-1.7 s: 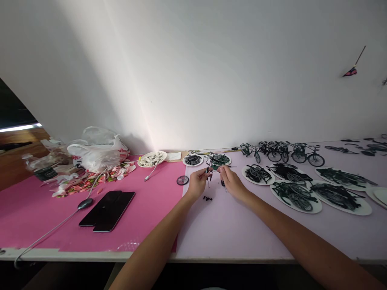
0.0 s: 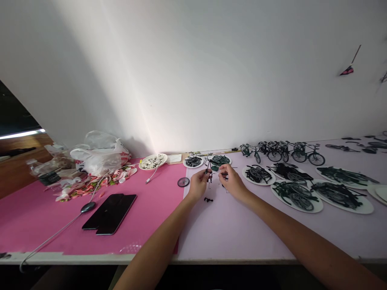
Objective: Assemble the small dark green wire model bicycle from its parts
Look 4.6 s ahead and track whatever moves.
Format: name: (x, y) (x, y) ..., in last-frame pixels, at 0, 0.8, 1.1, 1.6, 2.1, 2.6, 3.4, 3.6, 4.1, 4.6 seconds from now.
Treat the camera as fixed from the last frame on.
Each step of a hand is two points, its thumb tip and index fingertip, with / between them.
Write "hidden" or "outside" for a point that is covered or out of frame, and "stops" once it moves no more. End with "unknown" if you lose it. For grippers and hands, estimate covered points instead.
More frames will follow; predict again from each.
small black screwdriver: (221, 173) (224, 172) (224, 173) (223, 177) (220, 182) (217, 190) stops
left hand: (211, 173)/(212, 171) (210, 172)/(209, 172) (211, 177)/(203, 174) (209, 172)/(200, 173) (210, 173)/(202, 173) (211, 174)/(202, 173) (211, 176)/(203, 174) stops
right hand: (220, 175)/(220, 170) (222, 172)/(221, 171) (221, 173)/(220, 172) (220, 176)/(219, 175) (216, 183)/(215, 185) (224, 173)/(225, 177) (232, 184)/(230, 184) (231, 183)/(230, 185) (231, 180)/(227, 181) (223, 174)/(223, 178)

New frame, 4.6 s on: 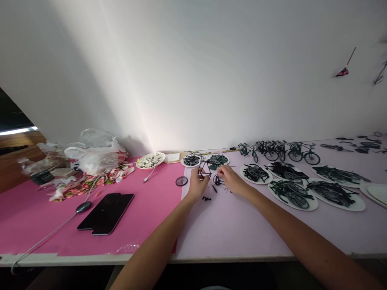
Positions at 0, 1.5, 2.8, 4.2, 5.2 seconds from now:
dark green model bicycle frame: (205, 169) (207, 171) (207, 170) (198, 162) (202, 168)
small black screwdriver: (215, 189) (215, 189) (215, 189) (221, 173) (219, 173)
small dark crank and chainring piece: (218, 178) (216, 176) (213, 176) (199, 169) (201, 172)
right hand: (221, 174)/(221, 177) (217, 173)/(217, 176) (216, 177)/(215, 174) (218, 174)/(217, 172) (215, 173)/(213, 172)

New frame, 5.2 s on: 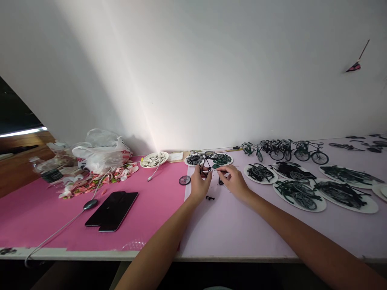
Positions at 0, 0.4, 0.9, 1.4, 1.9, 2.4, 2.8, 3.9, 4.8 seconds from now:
small black screwdriver: (223, 172) (223, 173) (223, 172) (224, 171) (229, 167) stops
right hand: (219, 172)/(216, 171) (219, 172)/(217, 171) (218, 172)/(215, 171) (219, 172)/(217, 172) (220, 169)/(223, 179) (221, 172)/(223, 173) (221, 169)/(224, 178) stops

